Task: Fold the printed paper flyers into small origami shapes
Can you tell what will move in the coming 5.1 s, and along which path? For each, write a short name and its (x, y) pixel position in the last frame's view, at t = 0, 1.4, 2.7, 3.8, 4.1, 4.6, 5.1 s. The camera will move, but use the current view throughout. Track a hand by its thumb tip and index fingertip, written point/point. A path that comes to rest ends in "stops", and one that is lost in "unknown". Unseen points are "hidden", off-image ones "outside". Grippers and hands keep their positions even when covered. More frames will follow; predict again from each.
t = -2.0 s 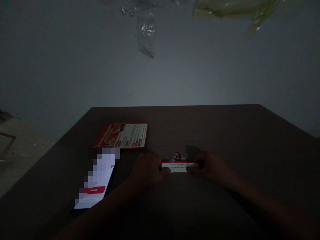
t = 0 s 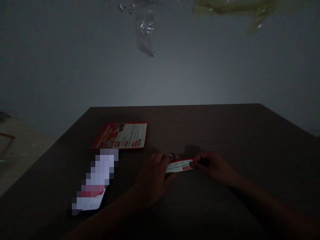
folded paper flyer: (177, 163) (176, 157) (178, 158) (178, 157) (178, 160) stops
left hand: (173, 174)/(171, 164) (168, 168)/(171, 157) (170, 169)/(173, 161) (169, 169)/(170, 154) (169, 170)/(170, 161) (170, 171)/(174, 166) (169, 170)/(171, 168)
right hand: (192, 163)/(193, 167) (193, 154)/(192, 153) (192, 158)/(190, 151) (192, 159)/(189, 150) (192, 159)/(189, 152) (191, 164)/(187, 162) (193, 160)/(189, 160)

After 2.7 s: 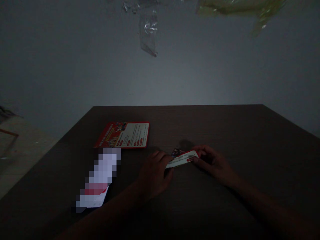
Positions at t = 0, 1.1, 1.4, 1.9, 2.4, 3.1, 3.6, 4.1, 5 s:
folded paper flyer: (180, 158) (180, 157) (180, 160) (180, 164) (181, 162) (180, 161) (179, 167) (178, 165) (184, 158)
left hand: (172, 169)/(175, 161) (171, 169)/(172, 154) (170, 170)/(172, 161) (171, 171)/(176, 166) (170, 169)/(172, 168) (171, 171)/(176, 164) (174, 174)/(176, 170) (175, 169)/(176, 170) (174, 167)/(176, 160)
right hand: (194, 159)/(192, 152) (194, 160)/(191, 150) (194, 159)/(191, 152) (193, 164)/(189, 163) (194, 161)/(191, 160) (196, 172)/(187, 166) (193, 178)/(184, 178) (189, 179)/(182, 179) (184, 173)/(178, 164)

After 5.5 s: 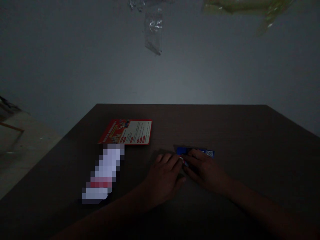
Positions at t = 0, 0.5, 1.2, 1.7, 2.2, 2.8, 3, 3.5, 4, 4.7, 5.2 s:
folded paper flyer: (186, 156) (186, 156) (189, 160) (191, 159) (185, 164) (181, 157) (181, 160) (181, 160) (180, 156) (181, 159) (181, 159)
left hand: (185, 179)/(185, 163) (188, 184)/(185, 162) (189, 187)/(186, 165) (185, 180)/(184, 161) (179, 174)/(186, 170) (180, 169)/(184, 163) (181, 172)/(184, 168) (178, 174)/(185, 169) stops
right hand: (186, 168)/(181, 162) (187, 169)/(180, 159) (197, 160)/(191, 151) (205, 157)/(199, 149) (199, 162)/(195, 157) (196, 168)/(188, 164) (195, 169)/(189, 168) (192, 166)/(190, 167) (190, 165)/(188, 154) (195, 167)/(190, 152) (190, 165)/(187, 156)

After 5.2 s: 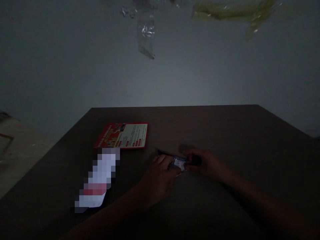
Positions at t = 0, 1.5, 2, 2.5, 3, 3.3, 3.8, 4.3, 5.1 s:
left hand: (174, 176)/(183, 171) (175, 171)/(180, 167) (169, 164)/(169, 148) (166, 169)/(173, 157) (169, 166)/(168, 157) (168, 162)/(168, 159) (167, 161)/(171, 160) (168, 165)/(171, 159) (171, 172)/(174, 170)
right hand: (187, 167)/(184, 158) (192, 160)/(190, 161) (191, 163)/(190, 163) (190, 168)/(190, 165) (191, 163)/(192, 163) (193, 161)/(192, 160) (192, 162)/(191, 160) (192, 160)/(190, 155) (187, 173)/(179, 161)

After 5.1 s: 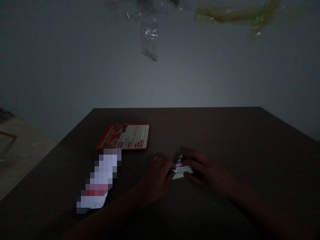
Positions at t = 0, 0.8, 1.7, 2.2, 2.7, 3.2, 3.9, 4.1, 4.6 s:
folded paper flyer: (182, 169) (176, 173) (176, 174) (174, 174) (174, 174) (173, 173) (177, 174) (180, 171) (179, 166)
left hand: (172, 174)/(176, 172) (172, 170)/(172, 171) (170, 176)/(176, 175) (169, 174)/(170, 172) (171, 169)/(169, 171) (169, 173)/(167, 173) (176, 178)/(178, 176) (176, 177)/(178, 176) (172, 174)/(173, 172)
right hand: (189, 176)/(181, 163) (181, 180)/(171, 175) (182, 181)/(175, 179) (182, 184)/(175, 180) (182, 184)/(176, 181) (183, 184)/(176, 181) (184, 182)/(176, 178) (190, 173)/(182, 167) (191, 168)/(184, 161)

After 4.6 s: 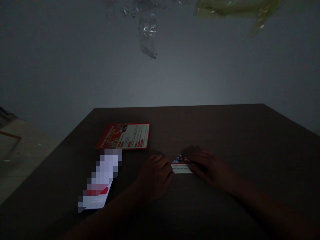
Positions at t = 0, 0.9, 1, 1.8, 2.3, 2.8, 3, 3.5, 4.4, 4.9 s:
left hand: (173, 173)/(173, 172) (179, 177)/(181, 166) (178, 174)/(180, 165) (177, 175)/(181, 166) stops
right hand: (192, 167)/(186, 161) (190, 180)/(180, 167) (190, 177)/(182, 168) (191, 171)/(187, 166) (191, 171)/(185, 166) (189, 173)/(184, 168) (190, 172)/(184, 166) (190, 172)/(185, 169) stops

